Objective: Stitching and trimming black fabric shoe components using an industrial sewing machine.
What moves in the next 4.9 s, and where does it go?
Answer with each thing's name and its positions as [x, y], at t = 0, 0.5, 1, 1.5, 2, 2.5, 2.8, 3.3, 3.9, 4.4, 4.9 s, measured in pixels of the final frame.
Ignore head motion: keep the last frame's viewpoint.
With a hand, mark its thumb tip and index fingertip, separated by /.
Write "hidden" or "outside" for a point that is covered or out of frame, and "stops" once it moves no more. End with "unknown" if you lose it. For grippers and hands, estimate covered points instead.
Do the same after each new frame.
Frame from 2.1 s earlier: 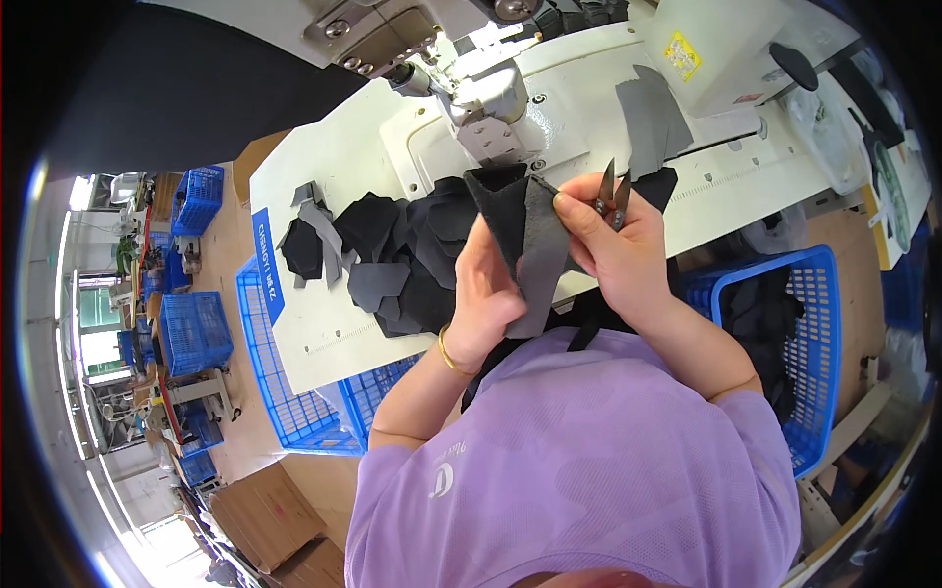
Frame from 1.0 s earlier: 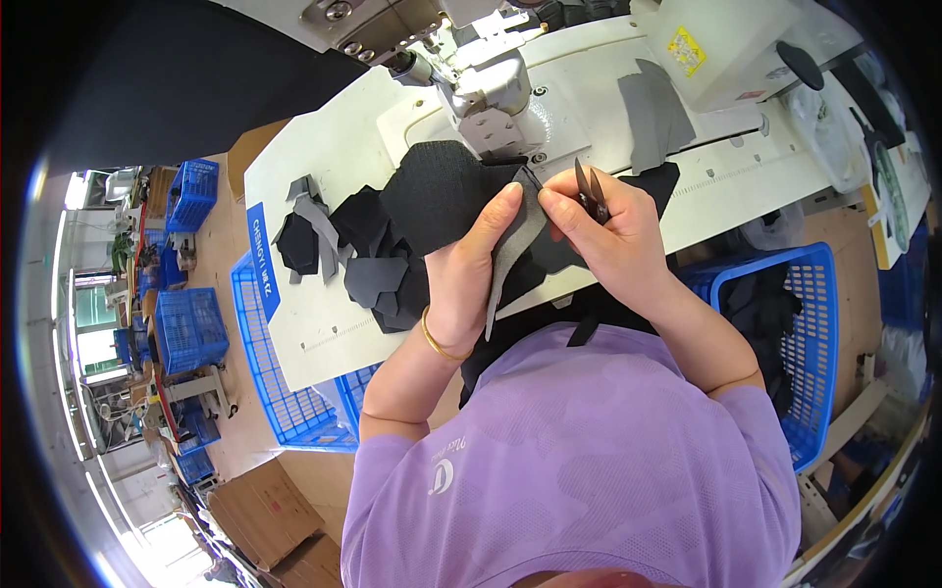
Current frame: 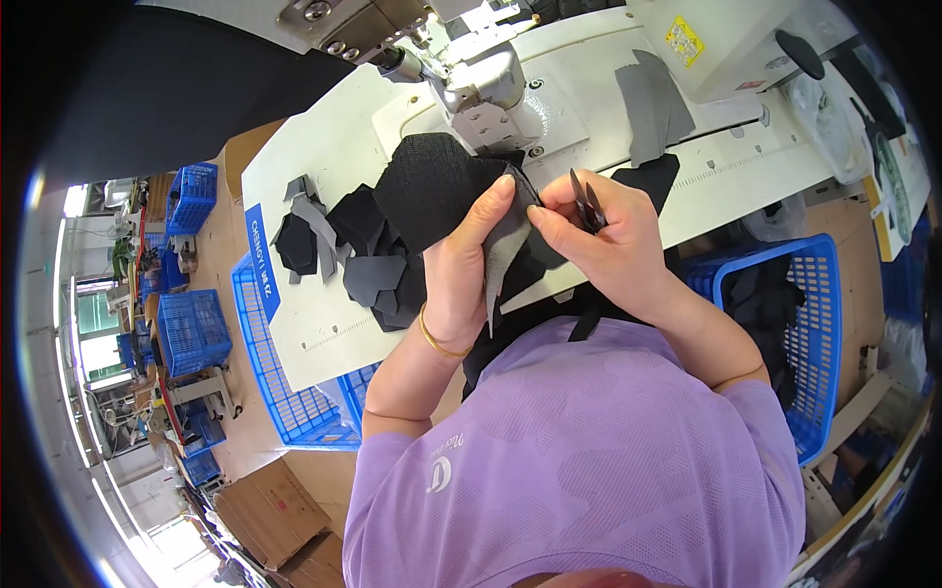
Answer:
black fabric shoe piece with grey-backed strip: [462, 188] [466, 190] [462, 189] [451, 181] [407, 137] [404, 106] stops
metal thread snips: [586, 204] [583, 194] [634, 180] [641, 150] [522, 150] [520, 98] [518, 104] [509, 109] [506, 110] [504, 113] [514, 106]
left hand: [505, 184]/[509, 177] [505, 186]/[512, 194] [504, 187]/[507, 190] [498, 182]/[496, 187] [451, 141]/[448, 141] [437, 97]/[441, 90] [437, 97]/[439, 88] [439, 98]/[434, 85] [438, 109]/[437, 96] [431, 115]/[435, 104] [438, 110]/[433, 92]
right hand: [539, 217]/[551, 215] [544, 199]/[554, 209] [598, 193]/[611, 193] [600, 143]/[610, 160] [483, 155]/[491, 177] [477, 107]/[484, 137] [474, 110]/[477, 140] [468, 109]/[476, 137] [469, 114]/[469, 139] [459, 117]/[458, 126] [464, 115]/[469, 134]

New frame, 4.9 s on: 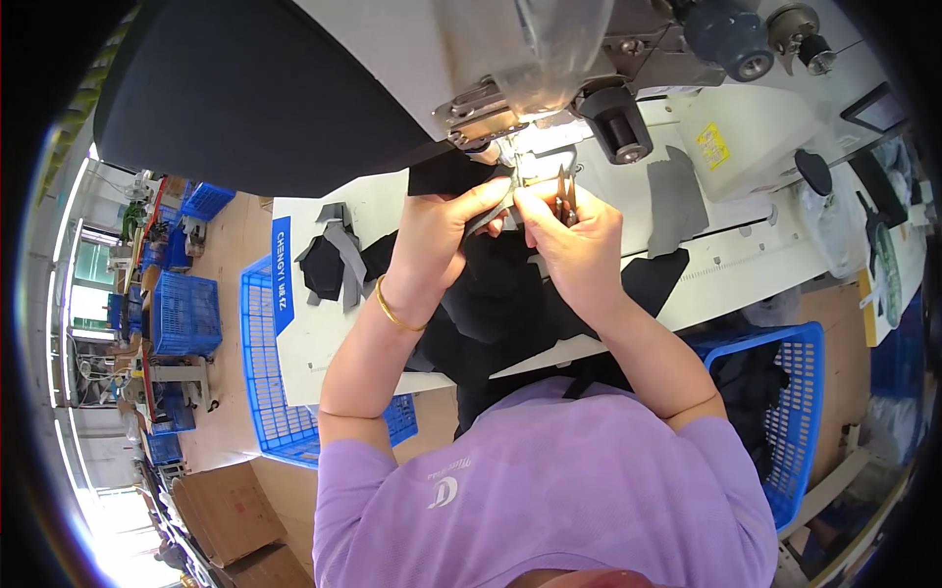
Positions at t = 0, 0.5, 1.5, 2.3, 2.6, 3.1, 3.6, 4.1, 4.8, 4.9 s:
black fabric shoe piece with grey-backed strip: [467, 178] [465, 173] [468, 168] [461, 162] [462, 162] [462, 161] [464, 162] [463, 159] [429, 162] [394, 179]
metal thread snips: [567, 197] [579, 193] [536, 247] [529, 242] [530, 240] [532, 238] [535, 238] [537, 247] [553, 293] [556, 307]
left hand: [501, 186]/[498, 167] [504, 178]/[506, 165] [501, 178]/[501, 165] [496, 171]/[496, 160] [494, 166]/[495, 158] [494, 165]/[495, 157] [493, 165]/[497, 158] [489, 162]/[492, 153] [427, 151]/[442, 146] [420, 170]/[434, 166]
right hand: [524, 196]/[524, 214] [533, 194]/[533, 212] [536, 240]/[521, 183] [531, 238]/[517, 180] [536, 231]/[517, 176] [536, 231]/[520, 178] [540, 230]/[521, 178] [539, 234]/[522, 184] [547, 278]/[533, 247] [542, 279]/[528, 248]

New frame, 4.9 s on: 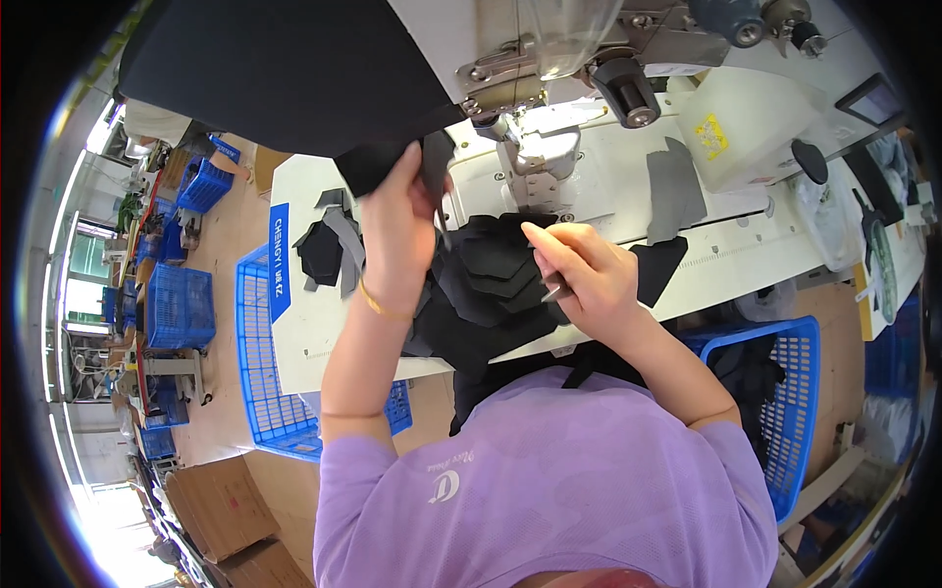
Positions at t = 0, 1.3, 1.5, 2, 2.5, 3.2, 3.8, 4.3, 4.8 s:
black fabric shoe piece with grey-backed strip: [395, 159] [524, 247] [525, 249] [526, 258] [520, 251] [509, 253] [516, 255] [514, 253] [524, 249]
metal thread snips: [556, 287] hidden hidden hidden hidden [607, 267] [616, 281] [584, 290] [627, 267]
left hand: [422, 151]/[436, 147] [527, 255]/[538, 240] [538, 259]/[544, 247] [533, 263]/[553, 252] [531, 256]/[551, 244] [534, 263]/[554, 253] [539, 265]/[555, 258] [558, 277]/[559, 256] [562, 270]/[565, 257]
right hand: [542, 260]/[529, 227] [579, 232]/[577, 250] [582, 237]/[578, 254] [580, 239]/[578, 256] [583, 250]/[577, 273] [579, 263]/[585, 242] [587, 269]/[591, 257] [589, 279]/[603, 272] [605, 271]/[618, 263]

